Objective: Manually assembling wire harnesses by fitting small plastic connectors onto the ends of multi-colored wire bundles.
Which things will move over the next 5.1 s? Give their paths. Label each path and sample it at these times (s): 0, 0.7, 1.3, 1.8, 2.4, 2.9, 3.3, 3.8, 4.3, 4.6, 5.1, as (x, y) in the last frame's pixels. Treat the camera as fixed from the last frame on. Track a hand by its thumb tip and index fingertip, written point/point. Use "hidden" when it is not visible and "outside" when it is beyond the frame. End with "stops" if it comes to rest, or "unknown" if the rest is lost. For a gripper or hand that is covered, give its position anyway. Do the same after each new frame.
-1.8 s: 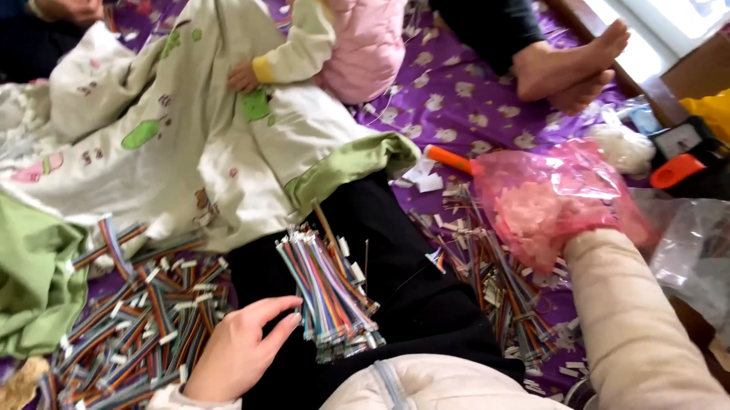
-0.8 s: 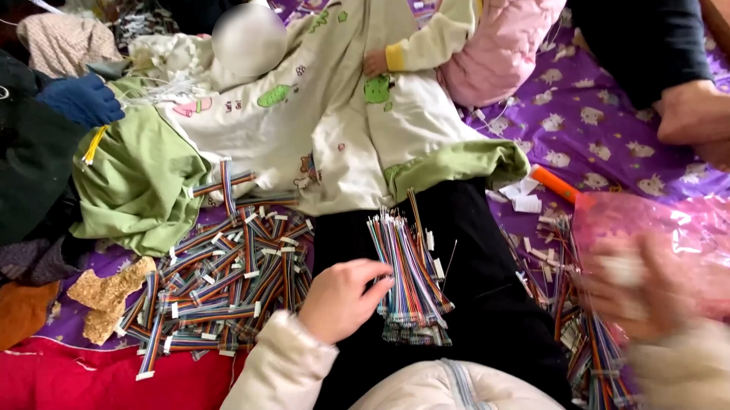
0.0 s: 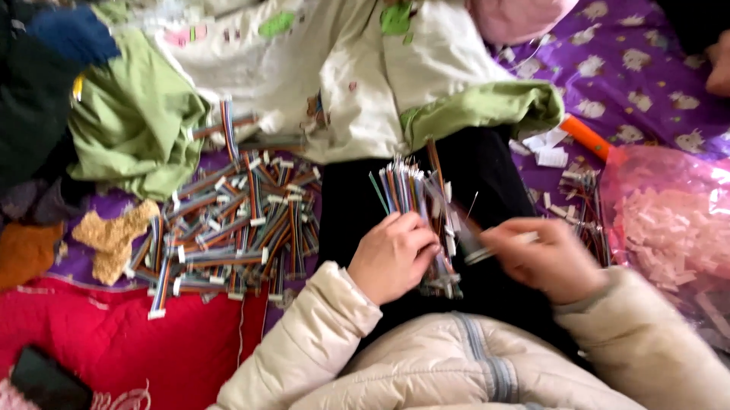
handful of white plastic connectors: (525, 239) (511, 278) (505, 271) (491, 279) (495, 273) (491, 282) (528, 260) (526, 240) (525, 241) (526, 232) (518, 252)
multi-colored ribbon cable: (459, 222) (467, 208) (480, 206) (450, 233) (456, 216) (440, 231) (432, 281) (431, 280) (431, 279) (461, 237) (464, 235)
left hand: (435, 252)/(436, 247) (457, 246)/(455, 250) (480, 250)/(481, 256) (464, 220)/(473, 225) (477, 236)/(481, 238) (431, 169)/(446, 173) (483, 244)/(481, 252) (481, 250)/(482, 247) (480, 249)/(480, 250) (486, 241)/(488, 244) (474, 239)/(481, 243)
right hand: (494, 244)/(488, 249) (485, 264)/(475, 284) (471, 277)/(470, 288) (459, 293)/(468, 303) (465, 290)/(475, 300) (463, 297)/(464, 300) (494, 220)/(478, 225) (486, 226)/(477, 231) (479, 229)/(469, 237) (487, 220)/(480, 228) (492, 215)/(479, 229)

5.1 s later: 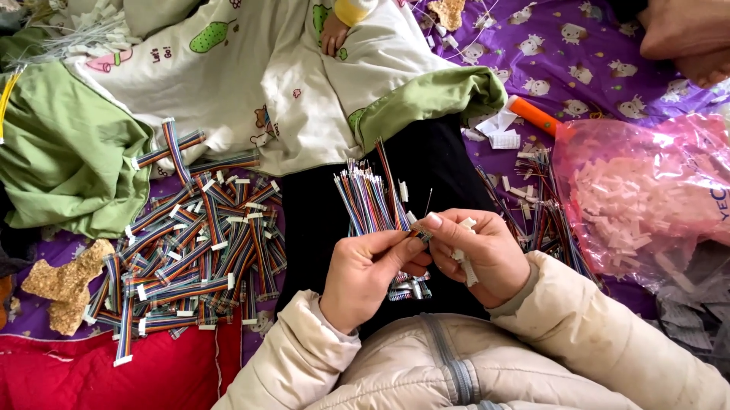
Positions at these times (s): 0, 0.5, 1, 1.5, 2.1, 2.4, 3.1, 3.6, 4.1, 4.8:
handful of white plastic connectors: (465, 248) (458, 260) (462, 262) (456, 277) (456, 266) (467, 264) (466, 264) (464, 263) (465, 267) (467, 269)
multi-colored ribbon cable: (411, 240) (400, 250) (376, 285) (389, 292) (388, 293) (372, 293) (371, 293) (369, 290) (368, 291) (371, 296)
left hand: (419, 244)/(427, 246) (407, 253)/(412, 258) (406, 256)/(411, 261) (420, 268)/(424, 271) (421, 283)/(421, 286) (406, 283)/(406, 291) (406, 281)/(406, 288) (401, 279)/(401, 287) (400, 281)/(403, 289) (406, 286)/(408, 294)
right hand: (436, 216)/(426, 231) (447, 231)/(401, 217) (454, 223)/(419, 223) (429, 253)/(415, 247) (423, 267)/(417, 260) (431, 264)/(426, 259) (433, 267)/(426, 260) (431, 264)/(425, 259) (434, 269)/(429, 263) (437, 275)/(430, 269)

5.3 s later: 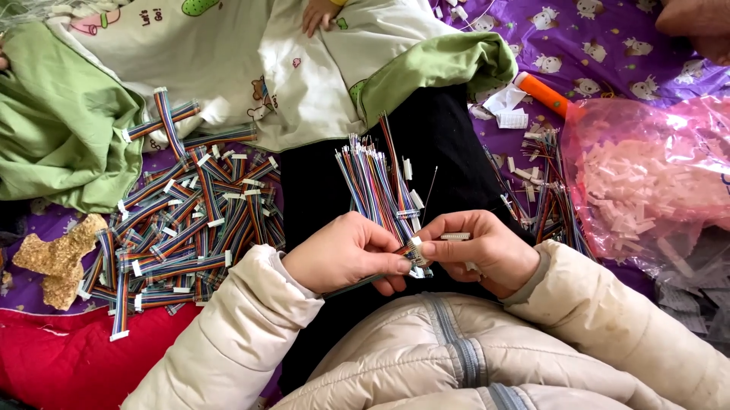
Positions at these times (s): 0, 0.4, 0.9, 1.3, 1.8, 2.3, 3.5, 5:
multi-colored ribbon cable: (370, 278) (369, 279) (372, 283) (371, 277) (379, 270) (379, 268) (388, 244) (228, 242)
small white plastic connector: (416, 246) (420, 254) (422, 261) (416, 250) (419, 237) (415, 244) (416, 236) (264, 209)
left hand: (402, 269)/(405, 273) (402, 272)/(405, 276) (408, 277)/(409, 280) (401, 268)/(405, 274) (400, 261)/(407, 272) (389, 259)/(395, 275) (400, 256)/(392, 263) (430, 226)/(442, 213)
right hand: (429, 253)/(427, 249) (432, 262)/(431, 255) (431, 267)/(429, 259) (425, 259)/(424, 251) (425, 246)/(422, 239) (414, 251)/(414, 244) (422, 241)/(420, 238) (432, 239)/(426, 245)

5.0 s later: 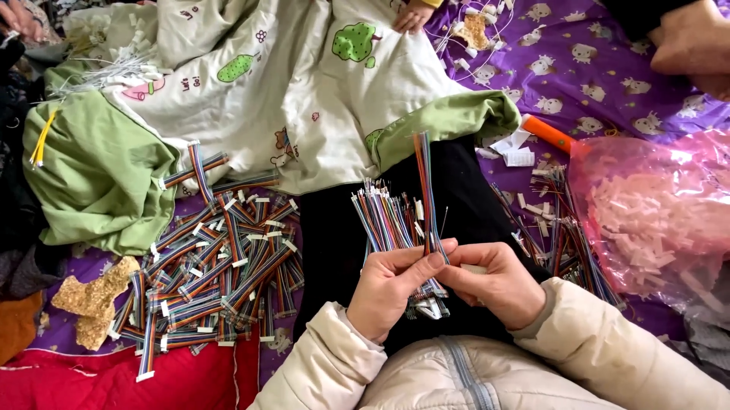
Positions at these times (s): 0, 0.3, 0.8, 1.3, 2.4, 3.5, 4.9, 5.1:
handful of white plastic connectors: (472, 270) (467, 273) (462, 285) (482, 265) (468, 261) (472, 289) stops
multi-colored ribbon cable: (428, 205) (398, 219) (395, 238) (399, 295) (387, 272) (401, 296) (388, 303) (376, 303)
left hand: (439, 259)/(450, 247) (423, 235)/(437, 236) (359, 185)/(377, 186) (440, 252)/(444, 253) (411, 234)/(420, 239) (428, 284)/(433, 291) (413, 296)/(414, 304) (410, 293)/(410, 302)
right hand: (442, 271)/(437, 277) (434, 282)/(434, 287) (428, 299)/(432, 306) (444, 228)/(432, 231) (471, 216)/(428, 224) (440, 264)/(432, 272) (443, 284)/(435, 277) (439, 283)/(433, 274)

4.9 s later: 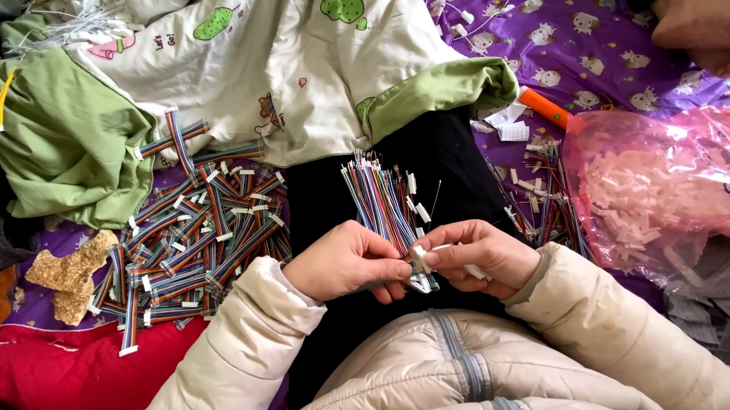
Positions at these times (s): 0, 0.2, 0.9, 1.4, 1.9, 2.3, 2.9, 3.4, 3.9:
handful of white plastic connectors: (468, 265) (469, 267) (467, 264) (465, 258) (456, 240) (454, 247) (455, 249) (454, 246) (466, 264)
multi-colored ribbon cable: (379, 280) (367, 281) (371, 279) (382, 271) (399, 264) (399, 263) (396, 252) (393, 249) (360, 242)
small white plastic connector: (420, 255) (417, 251) (417, 249) (416, 249) (420, 242) (421, 250) (421, 247) (419, 242) (382, 234)
left hand: (405, 274)/(405, 281) (402, 270)/(401, 279) (402, 270)/(402, 277) (402, 269)/(402, 277) (408, 264)/(411, 274) (397, 261)/(403, 275) (401, 264)/(404, 272) (406, 264)/(394, 266) (362, 257)/(364, 256)
right hand: (435, 261)/(427, 253) (431, 260)/(425, 251) (431, 257)/(426, 250) (428, 257)/(427, 252) (429, 251)/(429, 245) (426, 259)/(429, 251) (427, 252)/(429, 248) (426, 247)/(425, 241) (429, 241)/(427, 239)

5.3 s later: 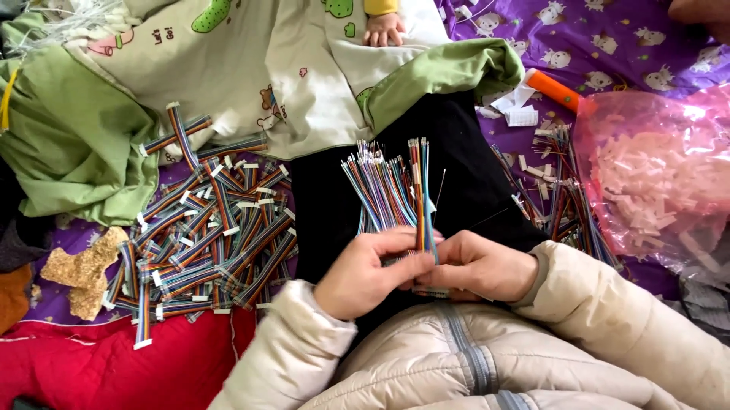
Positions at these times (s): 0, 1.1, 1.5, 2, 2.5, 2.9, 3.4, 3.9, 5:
handful of white plastic connectors: hidden hidden (485, 239) (481, 241) (480, 240) (479, 240) (476, 243) (475, 248) (468, 223)
multi-colored ribbon cable: (421, 211) (388, 219) (407, 264) (408, 267) (409, 265) stops
left hand: (432, 254)/(429, 251) (364, 175)/(383, 169) (434, 227)/(439, 224) (440, 237)/(445, 234) (442, 235)/(448, 233) (442, 239)/(446, 236) (436, 237)/(442, 236) (435, 241)/(441, 241) (436, 243)/(444, 251)
right hand: (423, 275)/(438, 293) (404, 282)/(431, 300) (444, 199)/(428, 217) (436, 201)/(428, 215) (444, 198)/(458, 235) (435, 202)/(453, 238) (440, 205)/(442, 228) (432, 204)/(423, 226) (472, 200)/(437, 183)

